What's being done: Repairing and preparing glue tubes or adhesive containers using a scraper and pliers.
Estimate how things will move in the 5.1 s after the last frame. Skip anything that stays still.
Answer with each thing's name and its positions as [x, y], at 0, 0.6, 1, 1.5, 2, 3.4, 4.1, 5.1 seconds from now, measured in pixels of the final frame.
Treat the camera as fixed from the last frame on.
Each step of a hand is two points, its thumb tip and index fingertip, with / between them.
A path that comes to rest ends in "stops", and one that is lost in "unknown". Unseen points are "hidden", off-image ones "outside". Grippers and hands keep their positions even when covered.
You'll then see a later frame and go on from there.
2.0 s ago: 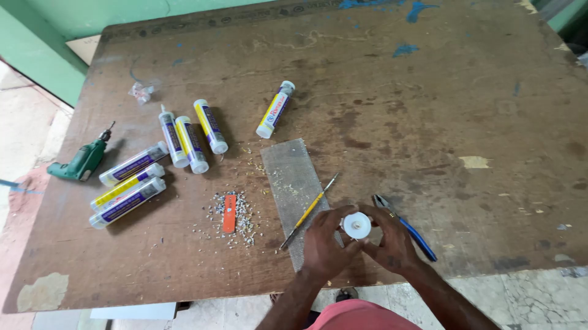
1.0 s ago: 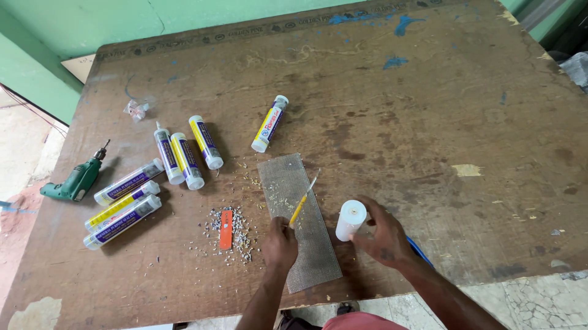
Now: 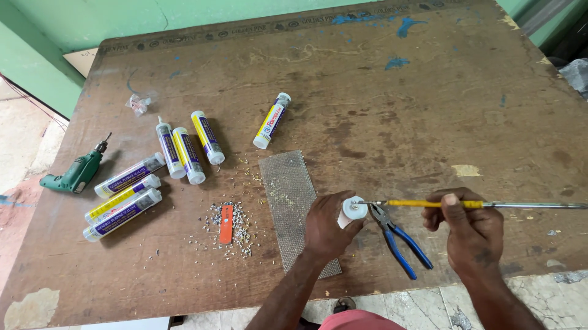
plain white plastic tube: [351, 213] [350, 212] [343, 216] [343, 215] [346, 213] hidden [336, 233] [332, 227]
yellow-handled screwdriver: [446, 204] [430, 208] [399, 217] [404, 237] [405, 218] [383, 221] [364, 204] [372, 206]
blue-handled pliers: [396, 237] [396, 237] [396, 237] [396, 237] [396, 237] [527, 281] [558, 252] [522, 242]
left hand: [362, 224]/[352, 194] [363, 223]/[351, 193] [361, 219]/[356, 191] [354, 224]/[354, 200] [354, 217]/[356, 202] [358, 214]/[354, 213] [350, 202]/[345, 210] [355, 203]/[351, 211]
right hand: [451, 198]/[433, 200] [417, 205]/[410, 202] [383, 214]/[384, 213] [385, 229]/[383, 228] [411, 199]/[413, 226] [491, 293]/[503, 258] [526, 289]/[539, 240] [507, 274]/[519, 206]

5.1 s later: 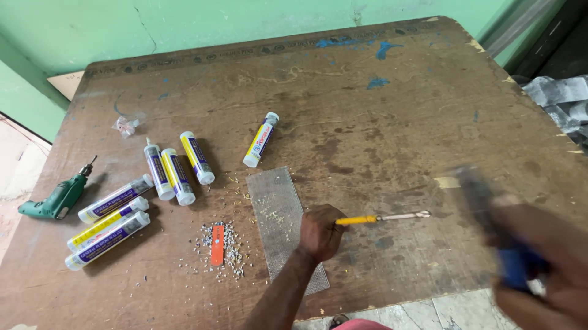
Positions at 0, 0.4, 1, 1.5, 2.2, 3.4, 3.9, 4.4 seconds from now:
plain white plastic tube: [325, 243] [326, 245] [328, 247] hidden hidden [322, 235] [319, 246] [302, 231]
yellow-handled screwdriver: [364, 220] [360, 217] [354, 213] [363, 220] [381, 224] [470, 222] [471, 229] [469, 228]
blue-handled pliers: [503, 248] [548, 236] [537, 228] [458, 235] [400, 240] [390, 245] stops
left hand: [346, 218]/[343, 226] [344, 218]/[343, 226] [339, 216]/[339, 224] [340, 216]/[340, 225] [349, 221]/[344, 222] [337, 234]/[330, 215] [271, 203]/[306, 205] [274, 206]/[299, 203]
right hand: [493, 281]/[499, 214] [524, 280]/[523, 238] [525, 280]/[524, 236] [483, 275]/[466, 210] [399, 258]/[400, 216] [472, 221]/[451, 222] [473, 230]/[455, 225] [470, 229]/[453, 224]

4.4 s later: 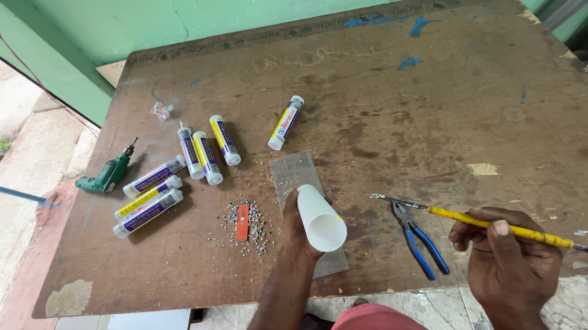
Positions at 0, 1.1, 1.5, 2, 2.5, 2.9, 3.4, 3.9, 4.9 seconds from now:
plain white plastic tube: [320, 218] [347, 228] [378, 268] [386, 295] [372, 308] [329, 252] [268, 208] [266, 175] [319, 181]
yellow-handled screwdriver: [496, 226] [458, 243] [518, 219] [495, 236] [499, 258] [459, 188] [384, 188] [348, 170] [348, 170]
yellow and purple labelled sealant tube: [286, 123] [286, 123] [286, 123] [286, 123] [286, 123] [286, 123] [286, 123] [286, 123] [247, 159]
left hand: [292, 191]/[317, 190] [364, 234]/[357, 212] [403, 275]/[400, 253] [436, 322]/[412, 277] [416, 319]/[414, 289] [358, 248]/[348, 231] [243, 192]/[236, 187] [265, 156]/[265, 152] [267, 164]/[266, 141]
right hand: [500, 227]/[480, 220] [442, 240]/[424, 235] [583, 209]/[517, 240] [528, 240]/[494, 277] [562, 243]/[509, 278] [472, 175]/[462, 192] [383, 190]/[380, 189] [284, 211]/[293, 187] [335, 214]/[348, 192]

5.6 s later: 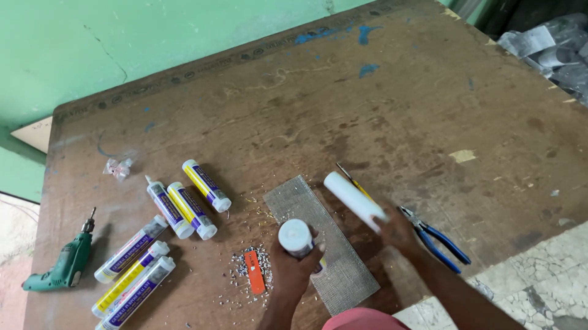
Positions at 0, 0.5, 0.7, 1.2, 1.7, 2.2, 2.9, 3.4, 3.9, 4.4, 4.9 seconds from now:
plain white plastic tube: [356, 202] [421, 155] [401, 173] stops
yellow-handled screwdriver: [364, 192] [364, 192] [363, 199] [405, 178] [468, 195] [416, 200] [391, 187] [392, 187] [396, 183] [410, 185] [425, 196]
blue-handled pliers: [431, 237] [431, 237] [431, 237] [431, 237] hidden hidden hidden hidden [421, 228] [451, 216] [483, 170]
yellow and purple labelled sealant tube: [301, 246] [310, 255] [324, 248] [367, 236] [377, 230] [375, 231] [376, 232] [375, 239] [377, 235] hidden hidden
left hand: [324, 247]/[309, 232] [328, 255]/[314, 241] [347, 251]/[329, 229] [389, 244]/[373, 219] [397, 241]/[380, 217] [393, 244]/[379, 218] [387, 234]/[379, 204] [389, 177]/[404, 177] [396, 174]/[396, 193] [427, 191]/[391, 200] [431, 194]/[402, 201]
right hand: [383, 230]/[384, 202] [410, 188]/[423, 168] [367, 221]/[378, 214] [384, 200]/[387, 200] [416, 211]/[413, 208] [392, 215]/[390, 209] [378, 212]/[381, 201] [386, 208]/[387, 205] [420, 256]/[429, 223] [446, 236]/[433, 207] [530, 199]/[463, 129]

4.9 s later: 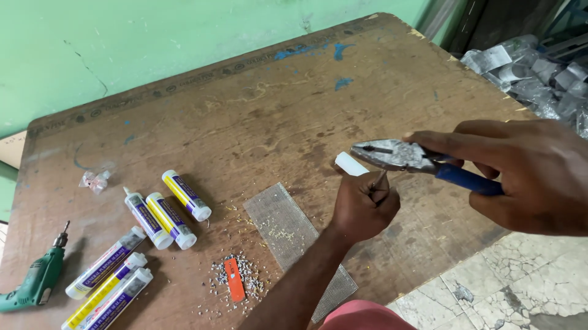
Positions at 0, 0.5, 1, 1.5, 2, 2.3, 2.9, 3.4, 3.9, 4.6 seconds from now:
yellow-handled screwdriver: [378, 189] [372, 183] [375, 182] [373, 182] [374, 180] [369, 182] [373, 178] [371, 179] [370, 177] [379, 179]
blue-handled pliers: [436, 169] [430, 156] [445, 131] [451, 117] [505, 80] [425, 153] [476, 78] [490, 69] [534, 57] [433, 149]
right hand: [475, 192]/[415, 132] [474, 173]/[417, 128] [473, 168]/[424, 120] [489, 159]/[449, 110] [494, 141]/[461, 89] [472, 178]/[446, 160] [480, 143]/[458, 99] [485, 132]/[462, 86] [486, 121]/[461, 68] [488, 146]/[482, 117]

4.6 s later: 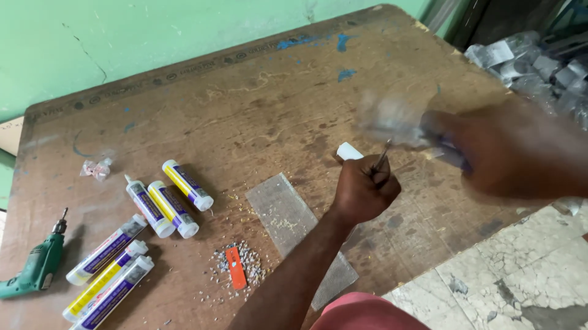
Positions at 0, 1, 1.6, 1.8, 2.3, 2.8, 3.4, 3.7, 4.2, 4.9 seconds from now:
yellow-handled screwdriver: [378, 169] [380, 174] [378, 171] [377, 170] [378, 169] [376, 167] [374, 172] [367, 174] [210, 188] [237, 204]
blue-handled pliers: [432, 139] [432, 146] [511, 67] [569, 111] [566, 115] [551, 115] [426, 149] [441, 149] [389, 228] [400, 207]
yellow and purple labelled sealant tube: hidden hidden hidden [348, 236] [348, 235] [349, 232] [350, 234] [347, 231] [337, 200] [273, 254]
left hand: [393, 182]/[370, 186] [392, 188]/[372, 190] [390, 186]/[370, 189] [389, 185]/[368, 188] [389, 184]/[368, 186] [389, 182]/[368, 184] [388, 183]/[368, 186] [384, 180]/[370, 187] [176, 170]/[189, 180] [229, 193]/[233, 194]
right hand: [487, 137]/[482, 108] [461, 183]/[438, 147] [483, 161]/[469, 137] [464, 180]/[451, 158] [462, 170]/[441, 134] [486, 144]/[474, 96] [468, 183]/[448, 152] [431, 178]/[436, 157] [380, 237]/[386, 215] [291, 290]/[283, 229]

